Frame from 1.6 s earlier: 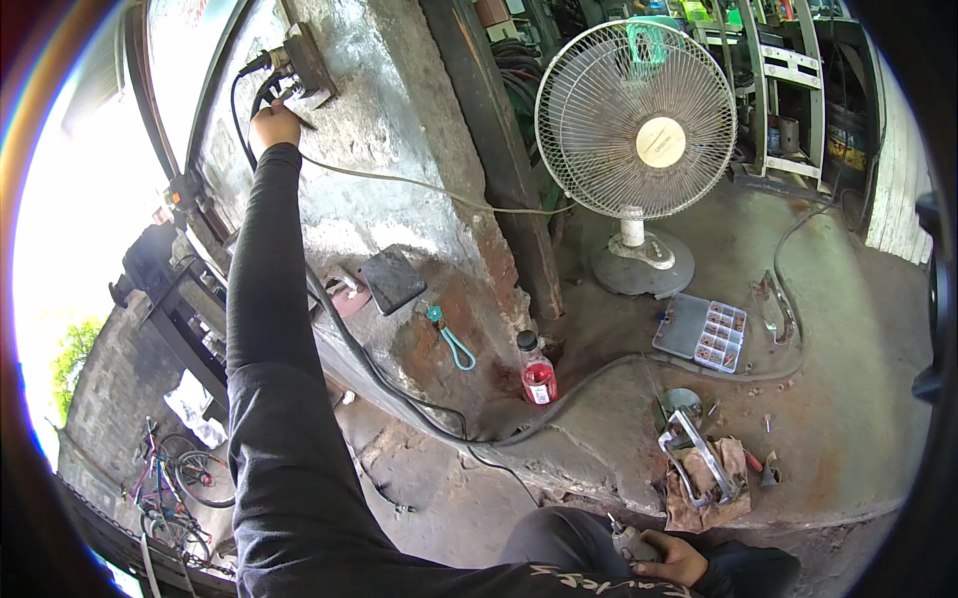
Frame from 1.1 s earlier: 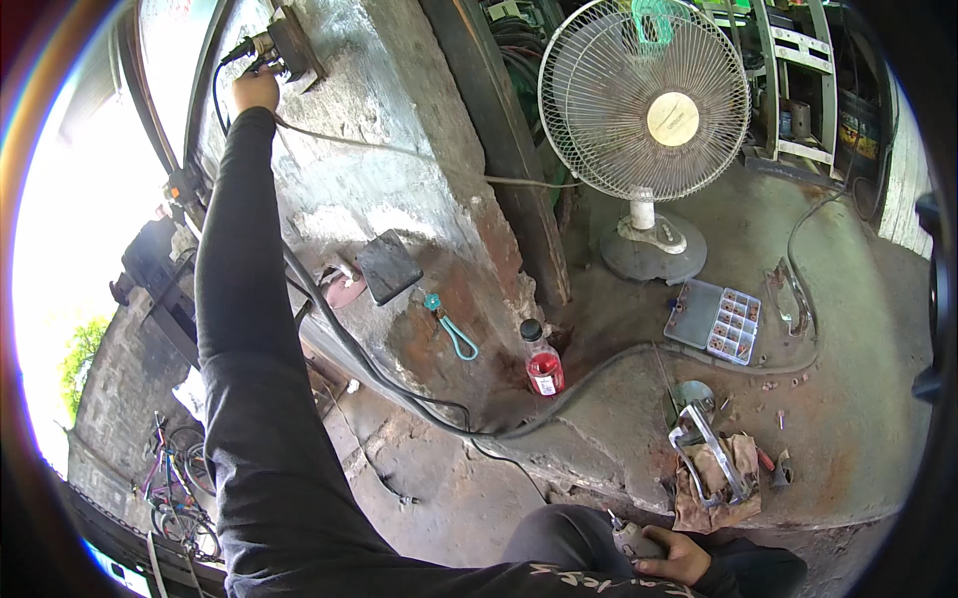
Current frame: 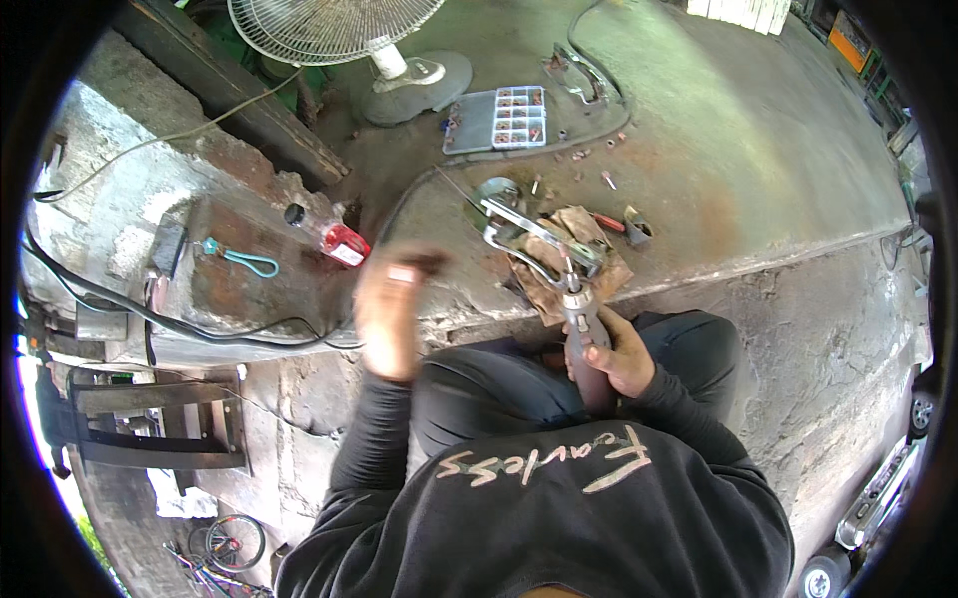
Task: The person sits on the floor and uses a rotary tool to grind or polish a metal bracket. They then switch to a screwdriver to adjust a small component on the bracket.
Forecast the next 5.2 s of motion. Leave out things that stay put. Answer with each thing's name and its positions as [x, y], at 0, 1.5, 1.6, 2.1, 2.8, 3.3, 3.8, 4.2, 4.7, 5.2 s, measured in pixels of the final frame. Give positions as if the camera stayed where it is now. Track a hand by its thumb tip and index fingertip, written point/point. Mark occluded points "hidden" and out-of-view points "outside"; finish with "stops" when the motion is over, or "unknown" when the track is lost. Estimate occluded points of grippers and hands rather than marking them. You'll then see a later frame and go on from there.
grey rotary tool: [587, 347] [630, 484] [635, 487] [644, 493] [641, 494] [630, 486] [630, 490] [627, 489] [633, 490] [638, 492]
worn sanding sleeve: hidden [708, 482] [709, 487] [717, 495] [712, 500] [706, 488] [699, 497] [693, 505] [697, 504] [703, 503]
small flat metal wrench: hidden hidden [700, 498] [706, 491] [703, 489] [708, 487] [713, 484] hidden hidden hidden
left hand: [396, 269]/[410, 250] [639, 500]/[644, 464] [637, 506]/[644, 467] [640, 507]/[648, 471] [641, 510]/[645, 470] [638, 507]/[643, 464] [633, 513]/[647, 471] stops
right hand: [588, 352]/[563, 315] [693, 496]/[719, 487] [695, 501]/[722, 492] [706, 505]/[729, 499] [700, 504]/[724, 501] [739, 513]/[749, 488] [702, 507]/[697, 492] [704, 505]/[708, 488] [714, 501]/[709, 486] [711, 512]/[728, 490]

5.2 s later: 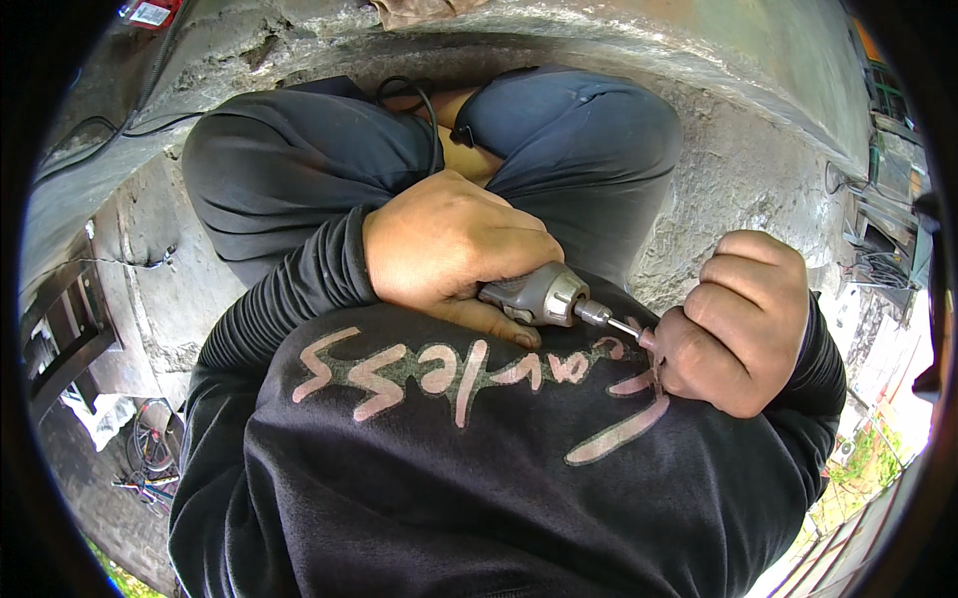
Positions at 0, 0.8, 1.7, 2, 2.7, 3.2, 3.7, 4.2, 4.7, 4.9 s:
grey rotary tool: [524, 295] [510, 163] [346, 79] [334, 86] [355, 100] [348, 93] [355, 98] [352, 98] [370, 103] [363, 100]
worn sanding sleeve: [648, 339] hidden [342, 41] [342, 42] [361, 56] [355, 57] [358, 60] [366, 70] [374, 80] [367, 74]
left hand: [513, 338]/[545, 265] [540, 213]/[532, 138] [326, 46]/[361, 44] [326, 47]/[359, 45] [345, 58]/[380, 81] [342, 57]/[375, 69] [350, 59]/[385, 55] [344, 62]/[385, 67] [351, 76]/[395, 93] [346, 72]/[389, 92]
right hand: [667, 361]/[706, 327] [573, 172]/[577, 92] outside outside unknown

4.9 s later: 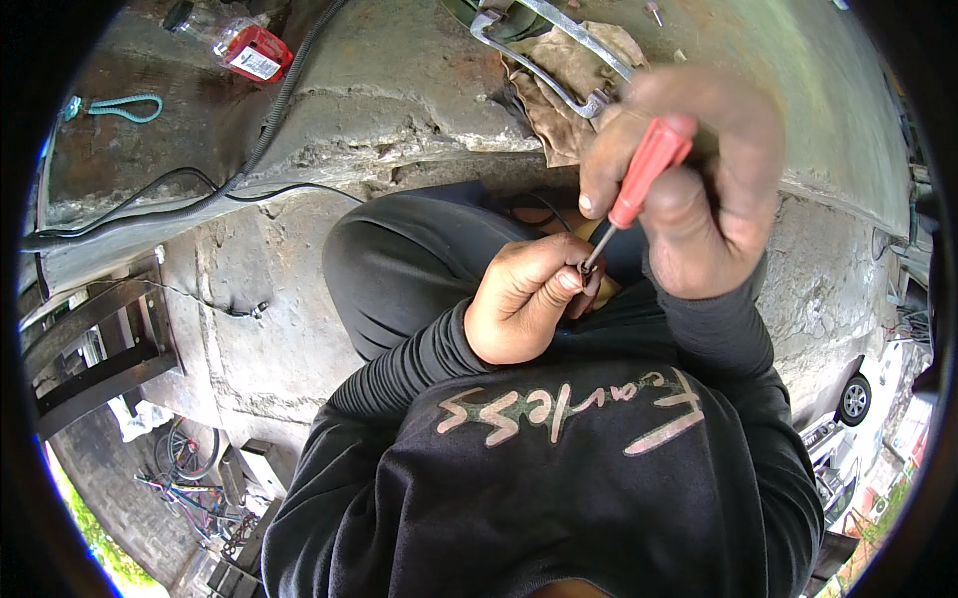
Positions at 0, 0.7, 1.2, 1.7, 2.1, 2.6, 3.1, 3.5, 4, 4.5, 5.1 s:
grey rotary tool: [581, 296] [563, 284] [552, 264] [562, 280] [568, 290] [572, 287] [568, 285] [570, 286] [567, 290] [575, 282] [551, 248]
red-handled screwdriver: [636, 191] [611, 176] [606, 94] [616, 131] [611, 164] [617, 166] [609, 159] [614, 157] [605, 167] [661, 220] hidden
worn sanding sleeve: [584, 269] [563, 228] [565, 154] [575, 192] [571, 221] [576, 221] [575, 212] [581, 210] [574, 219] [591, 212] [588, 49]
left hand: [576, 274]/[593, 282] [554, 233]/[578, 247] [538, 209]/[557, 185] [552, 252]/[579, 209] [549, 270]/[574, 230] [553, 271]/[579, 228] [540, 260]/[565, 230] [552, 275]/[570, 240] [547, 274]/[567, 239] [582, 299]/[576, 253] [588, 216]/[563, 172]
right hand: [701, 191]/[652, 52] [644, 168]/[605, 100] [623, 64]/[604, 24] [618, 104]/[603, 75] [608, 141]/[601, 117] [612, 149]/[604, 122] [602, 145]/[593, 115] [606, 140]/[600, 112] [599, 150]/[592, 122] [655, 193]/[639, 179] [603, 157]/[585, 139]

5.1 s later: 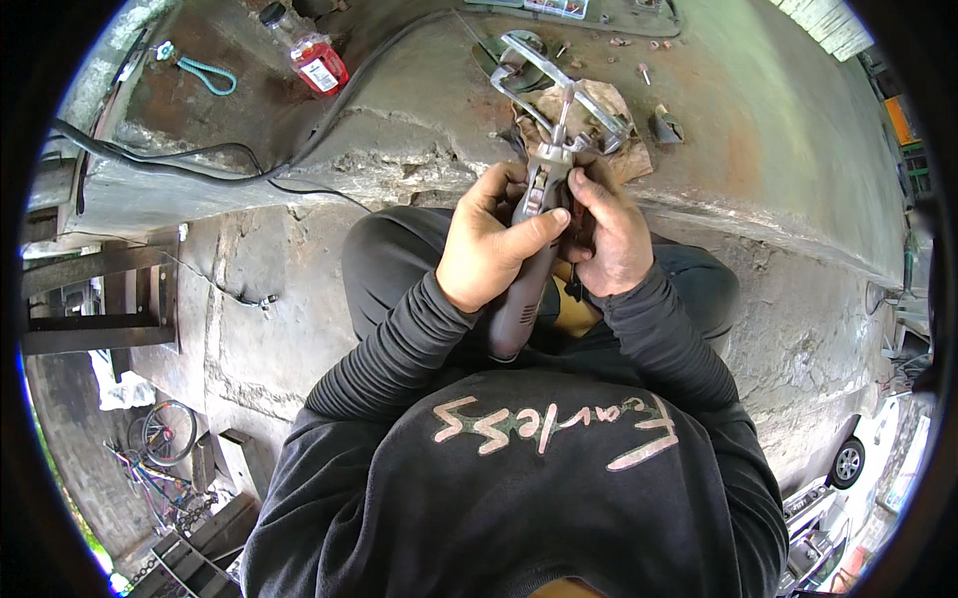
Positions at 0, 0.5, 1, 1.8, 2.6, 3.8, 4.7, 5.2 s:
grey rotary tool: [531, 247] [525, 261] [515, 255] [509, 316] hidden hidden hidden [513, 286]
red-handled screwdriver: hidden hidden hidden [650, 115] [621, 115] [595, 91] [589, 86] [563, 110]
worn sanding sleeve: [569, 94] [557, 151] [548, 144] [527, 242] [544, 245] [540, 241] [534, 239] [519, 224]
left hand: [561, 220]/[546, 189] [553, 255]/[532, 216] [540, 264]/[536, 213] [524, 266]/[534, 267] [541, 268]/[544, 281] [538, 257]/[543, 276] [529, 251]/[527, 285] [515, 239]/[524, 273]
right hand: [576, 176]/[565, 164] [546, 200]/[533, 200] [553, 210]/[539, 197] [753, 125]/outside [732, 103]/outside [661, 74]/[623, 17] [657, 83]/outside [660, 46]/outside

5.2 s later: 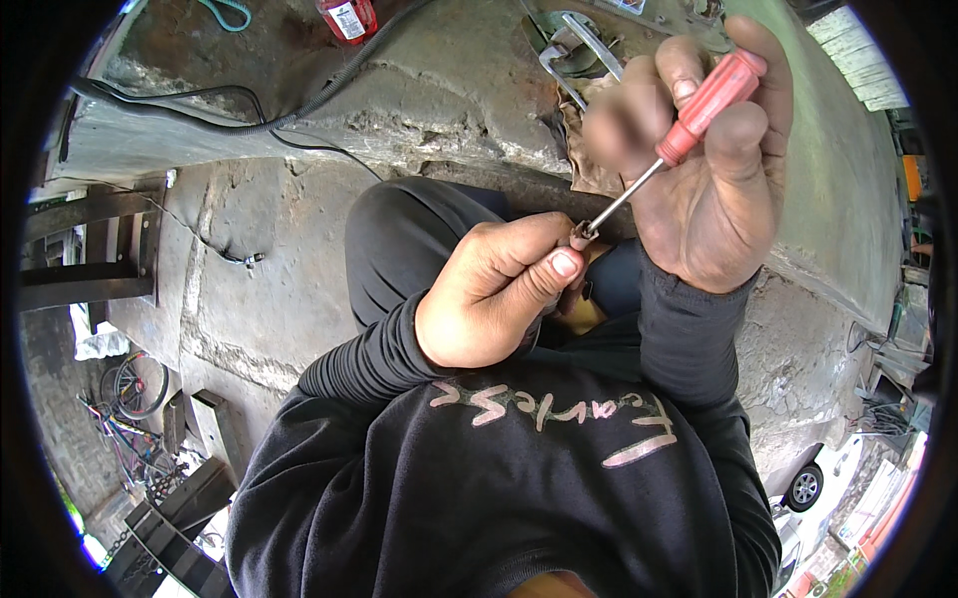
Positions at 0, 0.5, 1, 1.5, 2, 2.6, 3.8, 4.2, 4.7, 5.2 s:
grey rotary tool: [566, 302] [565, 299] [575, 313] [575, 320] [578, 332] [594, 314] [501, 240] [496, 226] [497, 218] [494, 236]
red-handled screwdriver: [684, 136] [719, 179] [662, 255] [678, 245] [661, 249] [687, 263] [739, 119] [689, 67] [699, 63] [781, 102]
worn sanding sleeve: [582, 235] [584, 227] [593, 254] [597, 254] [607, 286] hidden hidden hidden hidden hidden
pinkish sanding sleeve: hidden hidden hidden hidden hidden hidden hidden hidden [671, 51] [749, 83]
left hand: [583, 255]/[573, 287] [575, 252]/[575, 277] [579, 275]/[581, 287] [579, 278]/[585, 291] [595, 299]/[593, 305] [609, 291]/[598, 303] [523, 214]/[490, 124] [512, 209]/[478, 130] stops
right hand: [805, 116]/outside [664, 208]/[664, 144] [610, 248]/[627, 238] [623, 254]/[610, 226] [641, 275]/[633, 271] [671, 220]/[650, 225] [736, 116]/[732, 110] [682, 70]/[681, 61] [675, 61]/[676, 44] [757, 96]/[756, 75]

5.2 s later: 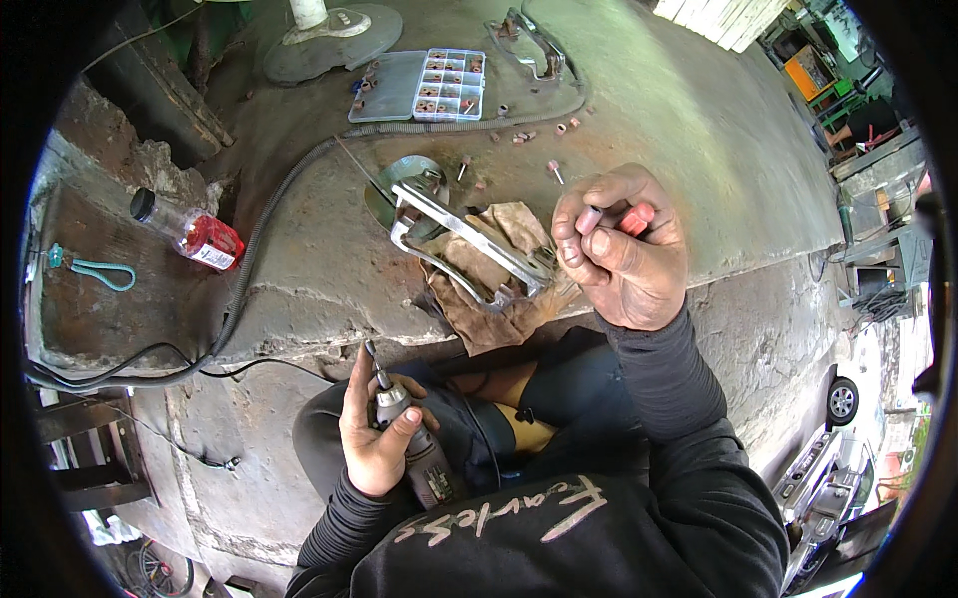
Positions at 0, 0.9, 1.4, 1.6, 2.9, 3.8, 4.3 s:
grey rotary tool: [412, 441] [417, 446] [412, 437] [412, 434] [406, 415] [404, 415] [405, 407]
red-handled screwdriver: [635, 221] [533, 271] [566, 158] [538, 154] [478, 73] [473, 69] [469, 99]
pinkish sanding sleeve: [588, 220] [490, 294] [533, 164] hidden hidden hidden hidden
left hand: [419, 411]/[361, 341] [430, 417]/[375, 342] [425, 415]/[370, 344] [425, 413]/[371, 342] [429, 414]/[376, 343] [429, 412]/[373, 341] [422, 405]/[382, 350]
right hand: [601, 238]/[597, 198] [513, 289]/[486, 275] [539, 171]/[534, 160] [526, 168]/[520, 159] [473, 82]/[477, 83] [463, 80]/[463, 80] [466, 111]/[466, 105]

